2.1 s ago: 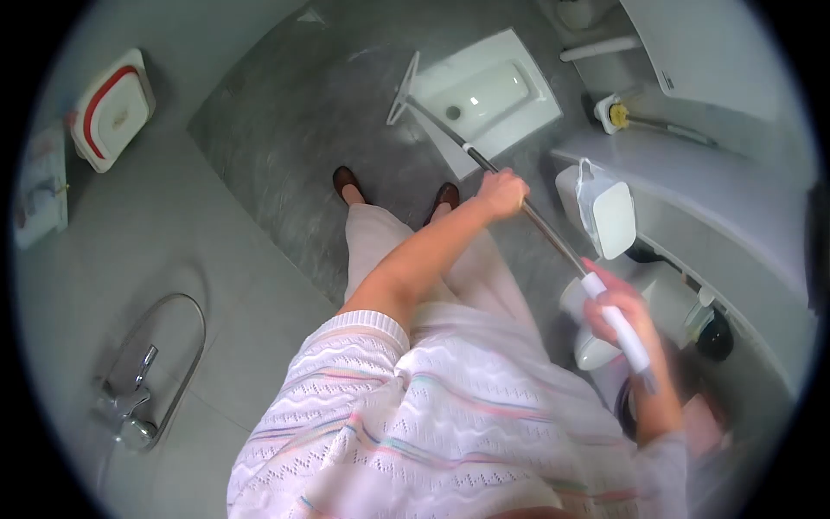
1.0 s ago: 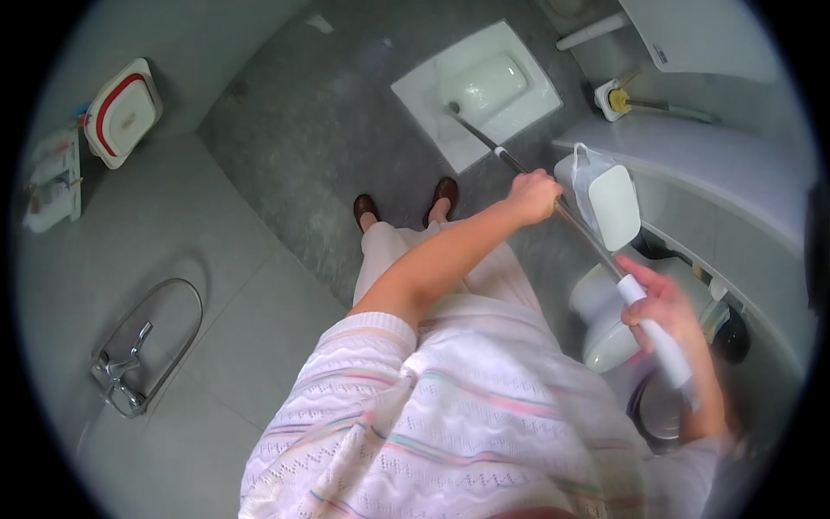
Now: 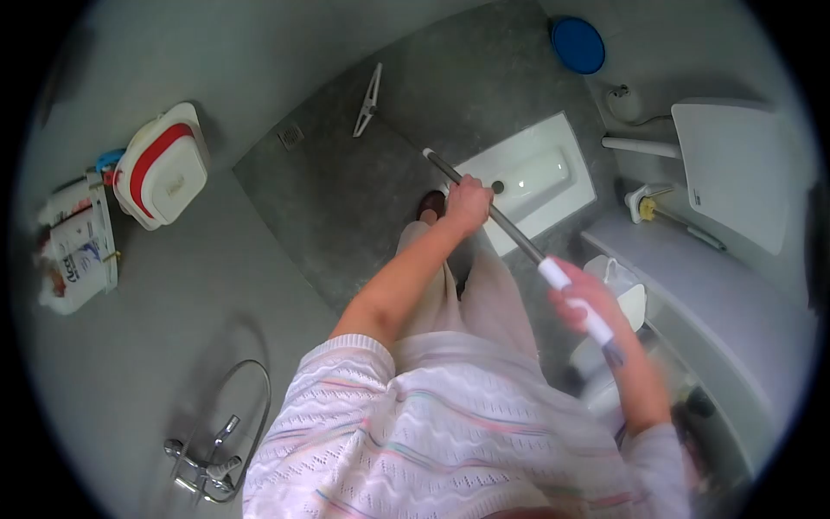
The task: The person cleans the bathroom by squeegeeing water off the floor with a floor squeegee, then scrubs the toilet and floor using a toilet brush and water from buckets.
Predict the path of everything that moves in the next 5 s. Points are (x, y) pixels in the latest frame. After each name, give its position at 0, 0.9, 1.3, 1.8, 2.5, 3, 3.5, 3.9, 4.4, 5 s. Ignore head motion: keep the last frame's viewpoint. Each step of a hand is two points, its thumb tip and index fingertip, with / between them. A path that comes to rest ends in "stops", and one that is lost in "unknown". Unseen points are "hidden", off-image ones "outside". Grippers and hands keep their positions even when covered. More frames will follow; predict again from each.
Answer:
long-handled floor squeegee: (456, 178) (485, 161) (558, 222) (547, 145) (506, 204) (554, 319) (483, 294) (550, 343) (562, 361) (566, 365)
left hand: (483, 211)/(485, 204) (487, 202)/(491, 200) (559, 277)/(562, 276) (535, 168)/(539, 164) (489, 230)/(495, 226) (544, 342)/(548, 339) (468, 294)/(472, 289) (542, 364)/(545, 362) (555, 370)/(557, 367) (550, 388)/(551, 386)
right hand: (567, 294)/(550, 258) (544, 306)/(533, 272) (609, 395)/(599, 352) (585, 259)/(573, 236) (553, 338)/(542, 304) (578, 437)/(575, 409) (531, 391)/(523, 364) (570, 462)/(571, 433) (590, 454)/(588, 431) (563, 465)/(563, 445)

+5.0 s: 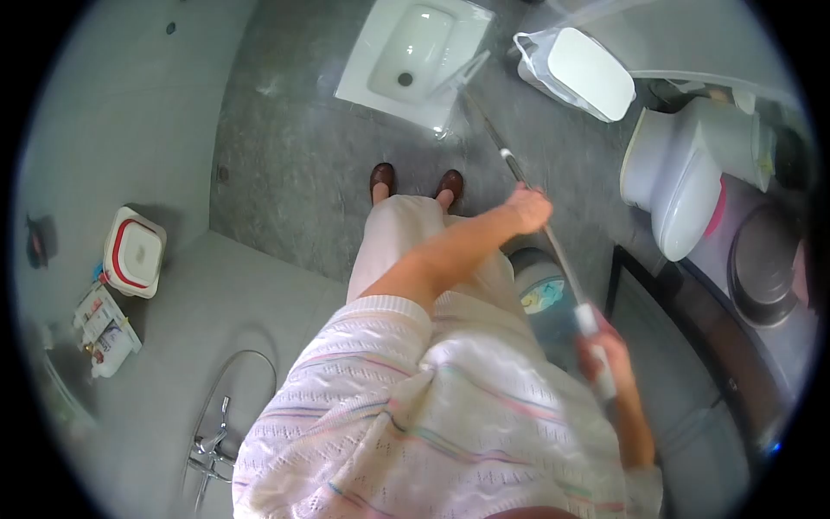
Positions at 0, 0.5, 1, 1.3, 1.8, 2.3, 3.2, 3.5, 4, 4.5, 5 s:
long-handled floor squeegee: (517, 174) (481, 162) (408, 159) (253, 236) (261, 300) (258, 303) (351, 217) stops
black-framed frosted glass door: (687, 389) (687, 389) (687, 389) (687, 389) (687, 389) (687, 389) (719, 388) (714, 376) (723, 362) (737, 358) (732, 340)
left hand: (533, 222)/(535, 219) (508, 207)/(515, 201) (395, 192)/(399, 180) (228, 290)/(222, 284) (236, 342)/(229, 335) (232, 340)/(237, 338) (409, 195)/(402, 183) (511, 150)/(501, 135) (637, 137)/(631, 128) (641, 225)/(638, 217) (671, 243)/(668, 236)
right hand: (593, 340)/(586, 302) (592, 342)/(581, 287) (534, 277)/(500, 245) (465, 276)/(451, 259) (497, 280)/(492, 263) (531, 291)/(527, 274) (701, 346)/(703, 341) (727, 376)/(730, 378) (721, 373)/(727, 371) (735, 361)/(740, 357) (732, 334)/(734, 331)

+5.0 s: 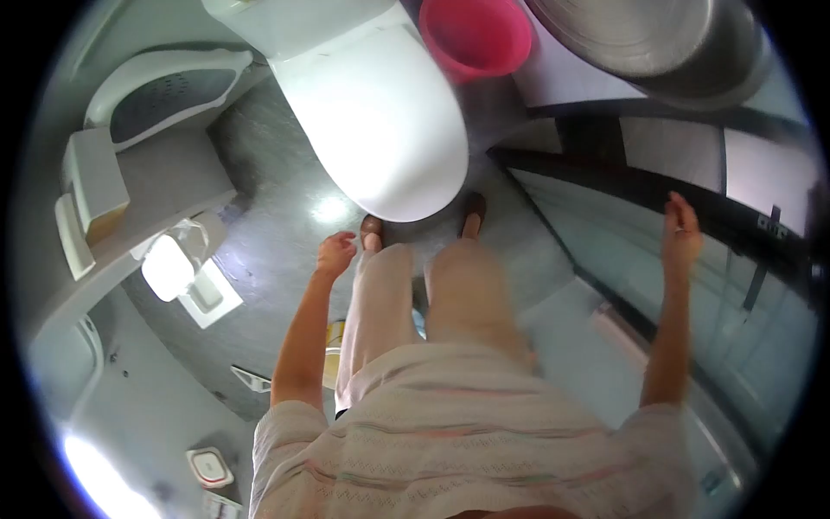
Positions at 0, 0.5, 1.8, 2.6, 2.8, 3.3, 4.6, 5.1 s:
translucent blue bucket with cloths: (419, 322) (419, 322) (419, 322) (393, 340) (392, 343) (392, 341) (394, 348) (394, 348)
white bucket with yellow label: hidden (337, 356) (337, 356) (337, 356) (337, 356) (337, 356) (337, 356) (327, 340)
pink plastic bucket: (476, 34) (476, 34) (513, 87) (498, 121) (492, 128) stops
black-framed frosted glass door: (648, 266) (631, 231) (631, 231) (631, 231) (539, 231) (556, 215) (578, 212) (618, 215)
left hand: (352, 247)/(352, 236) (429, 346)/(424, 340) (456, 361)/(454, 358) (431, 336)/(426, 339) (419, 326)/(417, 337) (420, 325)/(417, 335) (335, 347)/(328, 353) (327, 338)/(323, 338)
right hand: (672, 208)/(674, 194) (527, 95)/(522, 82) (497, 106)/(495, 83) (501, 158)/(499, 137) (518, 159)/(505, 140) (580, 171)/(563, 158) (617, 176)/(614, 160) (525, 129)/(521, 109)

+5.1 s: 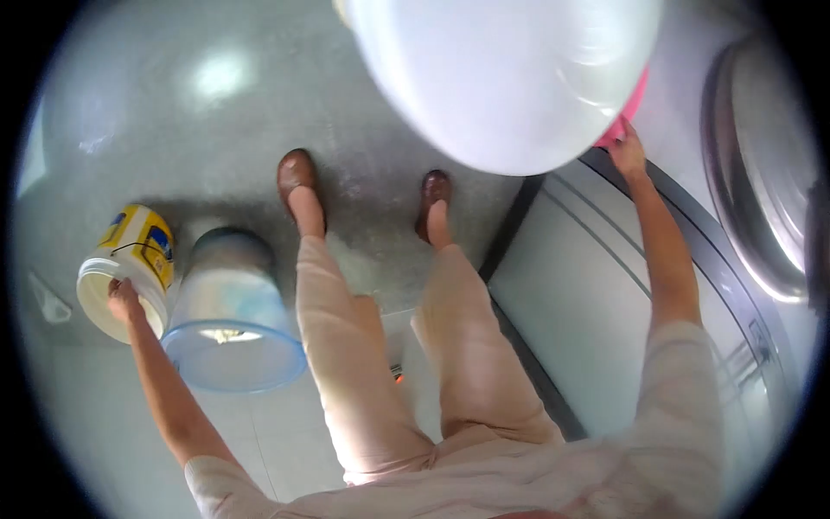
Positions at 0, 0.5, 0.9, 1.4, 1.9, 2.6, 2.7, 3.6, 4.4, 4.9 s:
white bucket with yellow label: (127, 272) (105, 215) (99, 212) stops
pink plastic bucket: (628, 114) (653, 105) (640, 136) (553, 186) (493, 250) (515, 272) (518, 278) (375, 347) (256, 498) outside
left hand: (124, 280)/(120, 277) (134, 229)/(115, 211) (427, 183)/(398, 149) (463, 189)/(417, 165) (411, 294)/(397, 291) (553, 336)/(547, 327) (553, 342)/(540, 338) (449, 407)/(436, 395) (353, 504)/(342, 493) outside
right hand: (609, 137)/(621, 114) (578, 103)/(568, 107) (549, 149)/(542, 151) (470, 246)/(473, 231) (441, 315)/(445, 292) (499, 261)/(495, 250) (498, 266)/(498, 256) (452, 280)/(451, 271) (399, 353)/(400, 337) (285, 464)/(286, 452)

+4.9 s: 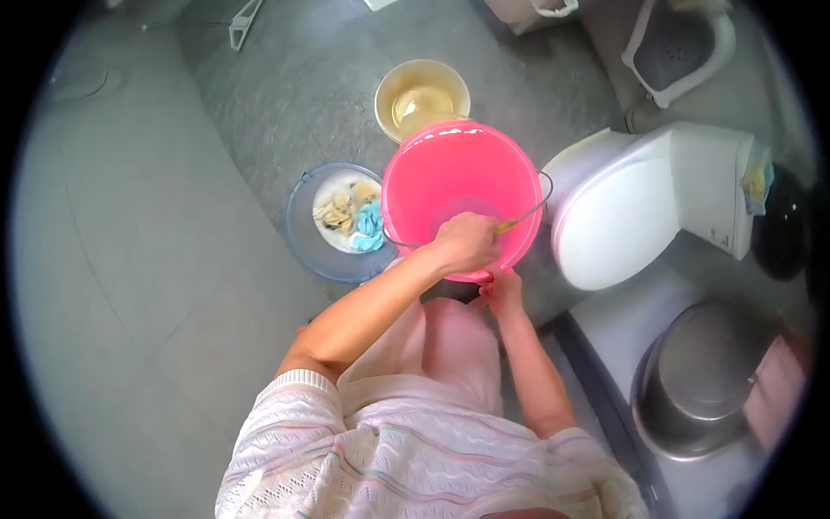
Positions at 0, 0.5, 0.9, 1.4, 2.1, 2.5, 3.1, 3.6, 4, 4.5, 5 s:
translucent blue bucket with cloths: (340, 221) (340, 221) (340, 221) (340, 221) (340, 221) (340, 221) (340, 221) (335, 218) (337, 224) (328, 223) (317, 236)
white bucket with yellow label: (421, 99) (421, 99) (421, 99) (421, 99) (421, 99) (421, 99) (421, 99) (421, 99) (421, 99) (421, 99) (446, 104)
pink plastic bucket: (462, 197) (462, 175) (461, 173) (456, 171) (472, 231) (503, 287) (529, 311) (530, 304) (526, 287) (540, 202) (540, 202)
left hand: (493, 244)/(483, 242) (501, 180)/(493, 178) (480, 143)/(478, 140) (482, 153)/(480, 150) (506, 287)/(499, 283) (534, 344)/(530, 336) (555, 377)/(562, 364) (420, 217)/(416, 210) (402, 220)/(394, 218) (399, 180)/(389, 178) (460, 137)/(459, 139)
right hand: (490, 263)/(490, 262) (498, 224)/(499, 223) (495, 213)/(493, 212) (487, 215)/(488, 214) (499, 285)/(496, 286) (521, 336)/(520, 339) (557, 338)/(556, 338) (519, 332)/(520, 329) (507, 303)/(507, 300) (523, 225)/(523, 217) (533, 197)/(530, 189)

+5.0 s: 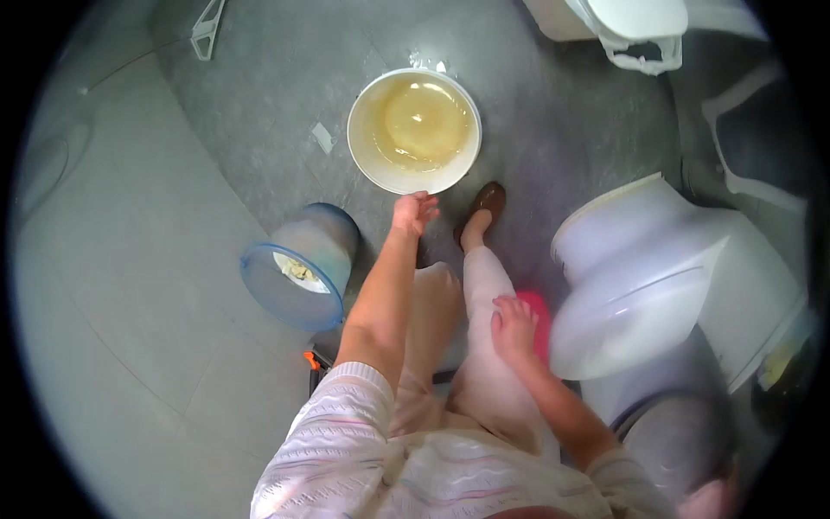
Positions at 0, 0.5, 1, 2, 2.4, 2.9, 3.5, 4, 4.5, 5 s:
white bucket with yellow label: (414, 131) (429, 79) (445, 89) (445, 89) (445, 89) (445, 89) (445, 89) (445, 89) (439, 81) (424, 89)
toilet brush with yellow bristles: hidden hidden hidden hidden hidden hidden hidden (484, 109) (468, 76) (437, 95)
left hand: (423, 193)/(426, 190) (471, 143)/(475, 146) (377, 26)/(393, 31) (397, 8)/(413, 9) (403, 7)/(419, 11) (407, 12)/(421, 16) outside/(410, 3) (390, 94)/(393, 89) (401, 123)/(399, 116) (380, 130)/(384, 130)
right hand: (497, 317)/(498, 303) (483, 228)/(486, 217) unknown

